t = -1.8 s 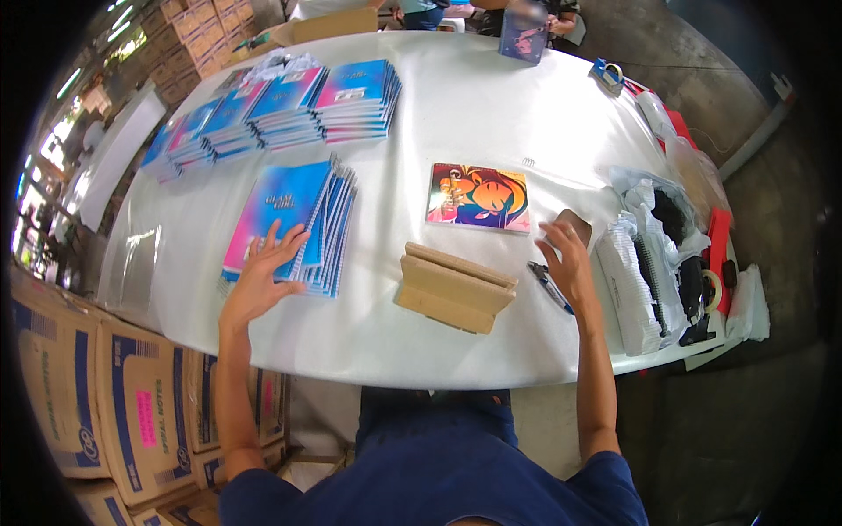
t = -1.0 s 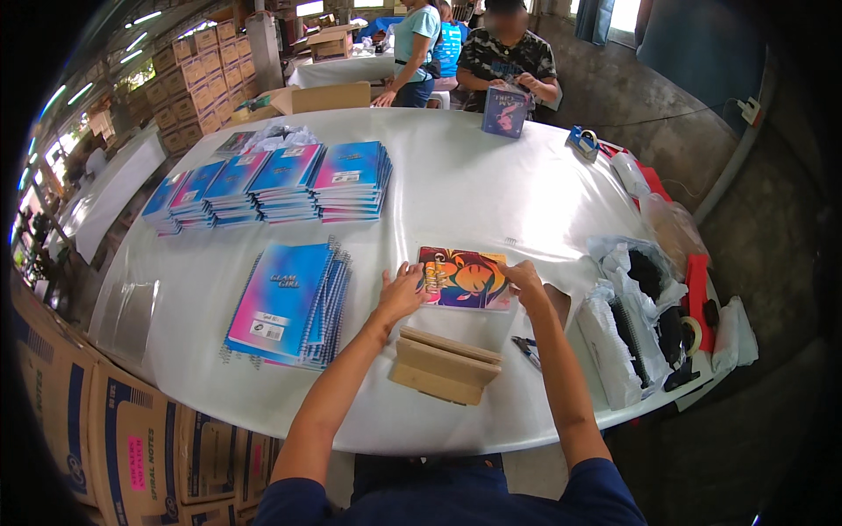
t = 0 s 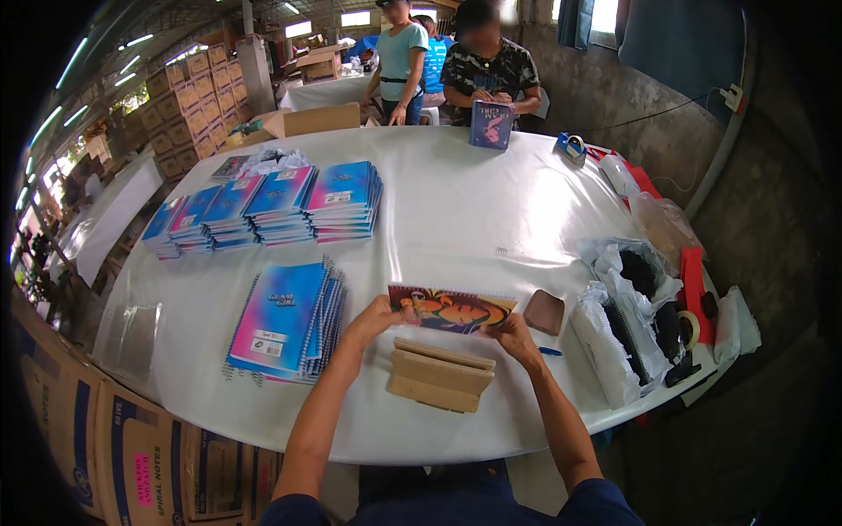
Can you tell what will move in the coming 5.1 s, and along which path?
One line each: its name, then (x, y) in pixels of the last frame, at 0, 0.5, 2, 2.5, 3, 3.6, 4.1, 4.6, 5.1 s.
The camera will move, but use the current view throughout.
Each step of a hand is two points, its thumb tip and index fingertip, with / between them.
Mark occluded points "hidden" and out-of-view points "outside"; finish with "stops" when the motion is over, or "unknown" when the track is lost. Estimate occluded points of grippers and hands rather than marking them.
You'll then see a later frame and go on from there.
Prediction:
notebook with cartoon girl and blue-pink covers: (451, 310) (486, 364) (436, 357) (430, 352) stops
left hand: (415, 312)/(420, 302) (435, 359)/(453, 332) (400, 373)/(398, 353) (403, 355)/(374, 307) (496, 362)/(500, 327) (492, 362)/(500, 328) stops
right hand: (484, 329)/(480, 321) (502, 387)/(504, 375) (618, 300)/(620, 295) (564, 322)/(560, 308) (509, 357)/(509, 345) stops

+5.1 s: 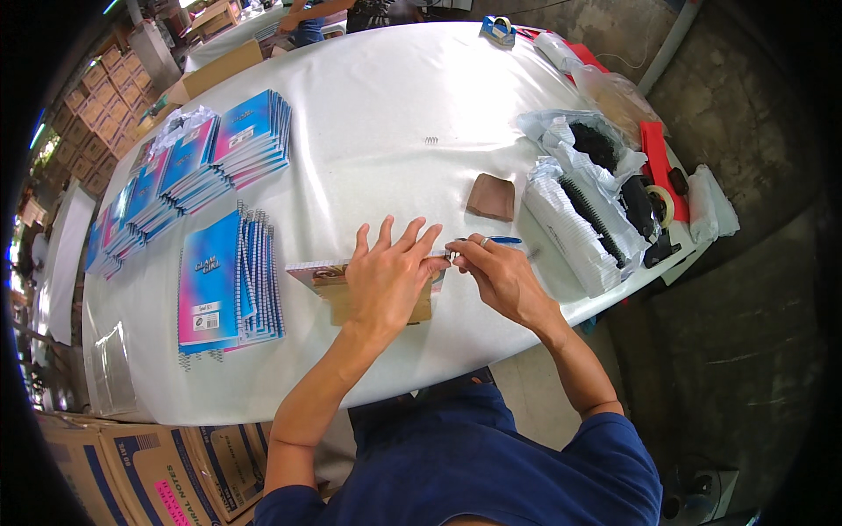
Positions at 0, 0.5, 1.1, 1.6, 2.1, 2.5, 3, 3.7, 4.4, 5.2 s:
spiral binding coil: (460, 259) (458, 272) (488, 270) (462, 250) (470, 250) (449, 255) (420, 258) (408, 257) (382, 253) (343, 252)
small brown pad: (491, 197) (491, 197) (478, 199) (445, 239) (431, 237) (417, 236) (384, 247) (369, 241) (346, 213) (363, 241)
left hand: (436, 266)/(436, 225) (448, 290)/(439, 248) (454, 286)/(454, 222) (430, 270)/(408, 197) (416, 270)/(392, 195) (403, 270)/(370, 192) (377, 269)/(344, 198) (360, 270)/(317, 200) (340, 265)/(307, 207) (335, 265)/(325, 225)
right hand: (458, 265)/(456, 249) (458, 270)/(449, 250) (488, 217)/(477, 198) (469, 246)/(446, 235) (445, 240)/(431, 232) (450, 221)/(425, 225) (415, 227)/(397, 228) (389, 225)/(378, 229) (393, 248)/(354, 193) (412, 282)/(375, 257)

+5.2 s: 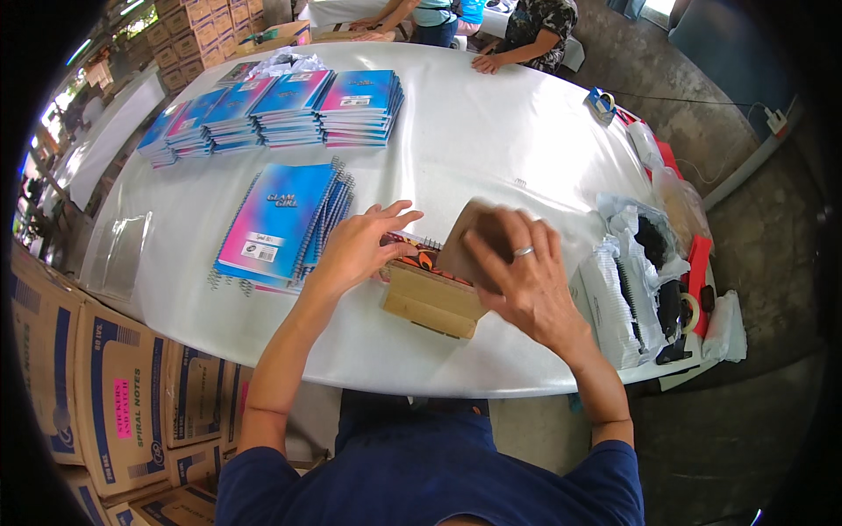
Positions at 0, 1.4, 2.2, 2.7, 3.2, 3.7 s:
notebook with cartoon girl and blue-pink covers: (434, 260) (438, 265) (441, 266) (424, 190) (433, 238) (430, 239)
spiral binding coil: (437, 246) (442, 255) (449, 255) (447, 178) (474, 253) (473, 248)
small brown pad: (474, 245) (439, 238) (427, 231) (524, 230) stops
blue-handled cutting pliers: (535, 302) (535, 302) (535, 302) (533, 291) (499, 322) (481, 308)
left hand: (414, 255)/(418, 215) (401, 248)/(358, 195) (384, 239)/(357, 197) (378, 204)/(389, 152) (458, 282)/(468, 241) (454, 276)/(466, 237)
right hand: (483, 298)/(464, 263) (460, 243)/(445, 236) (447, 242)/(439, 230) (523, 303)/(533, 278) (488, 327)/(498, 297) (470, 320)/(474, 288)

